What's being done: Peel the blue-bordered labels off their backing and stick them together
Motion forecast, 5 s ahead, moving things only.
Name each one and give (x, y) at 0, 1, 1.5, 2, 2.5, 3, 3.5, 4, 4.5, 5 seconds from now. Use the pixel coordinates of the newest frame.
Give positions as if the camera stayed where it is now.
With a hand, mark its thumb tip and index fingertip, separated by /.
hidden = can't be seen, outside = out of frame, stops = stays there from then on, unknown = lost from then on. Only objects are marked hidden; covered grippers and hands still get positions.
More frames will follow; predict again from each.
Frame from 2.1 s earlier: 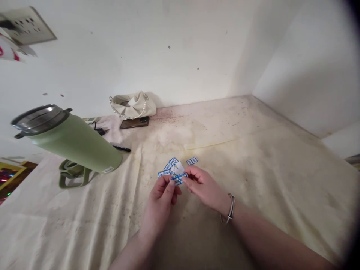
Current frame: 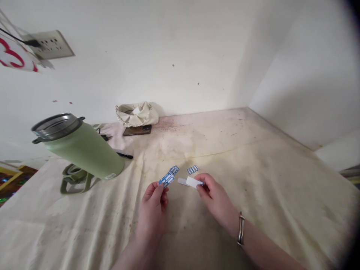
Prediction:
stack of blue-bordered labels: (166, 180) (183, 187) (189, 193) (190, 194) (190, 195) (191, 196) (189, 194) (186, 191) (179, 186) (186, 192)
blue-bordered label piece: (194, 182) (191, 195) (191, 196) (192, 195) hidden hidden hidden hidden hidden hidden
left hand: (164, 183)/(162, 188) (180, 190)/(179, 194) (191, 197)/(187, 201) (191, 198)/(188, 202) (184, 191)/(189, 195) (189, 195)/(186, 190) (186, 197)/(184, 191) (182, 191)/(181, 194) (176, 187)/(175, 190) (185, 191)/(182, 196)
right hand: (198, 186)/(194, 182) (198, 194)/(197, 197) (195, 194)/(196, 197) (196, 193)/(199, 196) (196, 194)/(200, 199) (192, 203)/(186, 188) (192, 200)/(190, 183) (196, 191)/(195, 194) (197, 202)/(195, 199) (193, 203)/(190, 207)

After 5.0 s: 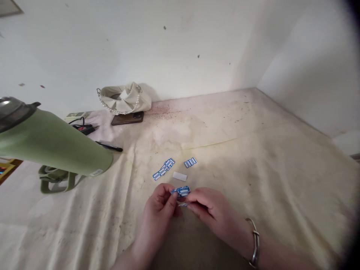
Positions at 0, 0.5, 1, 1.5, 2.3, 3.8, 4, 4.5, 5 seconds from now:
stack of blue-bordered labels: (181, 192) (184, 199) (190, 201) (188, 202) (187, 197) (185, 207) (185, 206) (188, 195) (167, 184)
left hand: (179, 191)/(177, 196) (186, 201)/(186, 203) (187, 204)/(189, 208) (184, 199)/(183, 203) (186, 202)/(183, 201) (192, 213)/(192, 201) (191, 214)/(190, 198) (189, 209)/(184, 189) (167, 187)/(165, 190)
right hand: (188, 205)/(185, 210) (190, 204)/(191, 207) (190, 206)/(188, 199) (187, 214)/(183, 195) (189, 201)/(193, 208) (188, 203)/(187, 209) (188, 204)/(187, 208) (191, 197)/(193, 202) (193, 188)/(190, 182)

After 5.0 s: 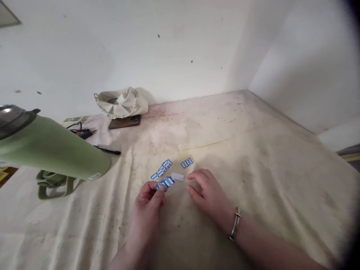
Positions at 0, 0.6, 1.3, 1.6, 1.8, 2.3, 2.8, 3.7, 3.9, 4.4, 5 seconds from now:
stack of blue-bordered labels: (165, 184) (178, 192) (180, 192) (183, 194) (184, 196) (179, 195) (179, 190) (181, 189) (183, 191) (182, 194) (181, 194)
blue-bordered label piece: (178, 176) (176, 177) (183, 177) (190, 170) (190, 172) (180, 215) (182, 195) (180, 193) (182, 195) hidden hidden
left hand: (165, 187)/(163, 190) (177, 195)/(175, 199) (177, 194)/(176, 198) (182, 194)/(177, 195) (185, 195)/(177, 196) (182, 197)/(175, 195) (180, 191)/(176, 194) (183, 198)/(177, 183) (183, 202)/(179, 181) (182, 201)/(183, 188) (177, 195)/(180, 194)
right hand: (190, 187)/(187, 181) (181, 179)/(182, 179) (192, 175)/(190, 176) (196, 170)/(196, 171) (196, 171)/(198, 171) (192, 209)/(190, 215) (195, 192)/(190, 195) (187, 189)/(187, 194) (187, 189)/(189, 195) (186, 192)/(189, 197) (186, 195)/(185, 194)

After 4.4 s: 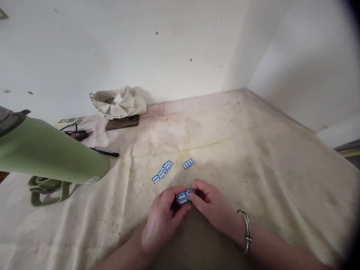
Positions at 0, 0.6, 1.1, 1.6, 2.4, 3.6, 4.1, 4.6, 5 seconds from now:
left hand: (184, 203)/(186, 190) (179, 198)/(182, 197) (178, 197)/(181, 197) (179, 199)/(182, 198) (182, 199)/(183, 200) (178, 200)/(183, 199) (178, 198)/(181, 199) (181, 200)/(185, 198) (182, 196)/(182, 198)
right hand: (189, 194)/(192, 200) (189, 198)/(188, 197) (195, 190)/(191, 186) (192, 200)/(184, 189) (187, 204)/(182, 196) (191, 203)/(183, 187) (193, 200)/(187, 190) (189, 200)/(185, 199) (189, 196)/(192, 200)

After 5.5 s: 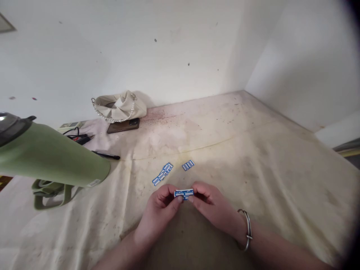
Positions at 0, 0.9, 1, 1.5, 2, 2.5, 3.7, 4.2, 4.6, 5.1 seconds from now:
blue-bordered label piece: (157, 179) (160, 178) (161, 177) (189, 204) (187, 202) (186, 202) hidden hidden hidden hidden
blue-bordered label piece: (164, 173) (164, 173) (164, 173) (164, 173) (164, 173) (164, 173) (164, 172) (161, 172) (157, 174) (184, 202)
blue-bordered label piece: hidden hidden hidden (166, 170) (166, 170) (166, 170) (166, 170) (163, 172) (167, 181) (167, 181)
left hand: (182, 196)/(181, 199) (155, 183)/(154, 186) (156, 182)/(155, 186) (175, 201)/(174, 206) (175, 199)/(174, 203) (174, 199)/(174, 199) (162, 177)/(158, 175) (156, 178)/(156, 178) (153, 176)/(153, 168) (172, 202)/(168, 204)

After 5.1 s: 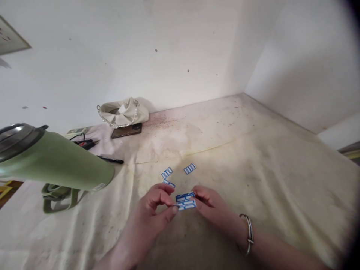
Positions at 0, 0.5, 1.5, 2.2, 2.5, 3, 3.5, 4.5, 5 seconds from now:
blue-bordered label piece: (169, 184) (169, 184) (169, 184) (169, 184) (169, 185) (184, 209) (186, 205) hidden hidden
left hand: (174, 205)/(170, 208) (177, 205)/(173, 209) (179, 202)/(173, 206) (163, 185)/(165, 175) (165, 186)/(165, 181) (175, 203)/(170, 208) (178, 202)/(174, 208) (168, 191)/(167, 189) (165, 181)/(163, 177)

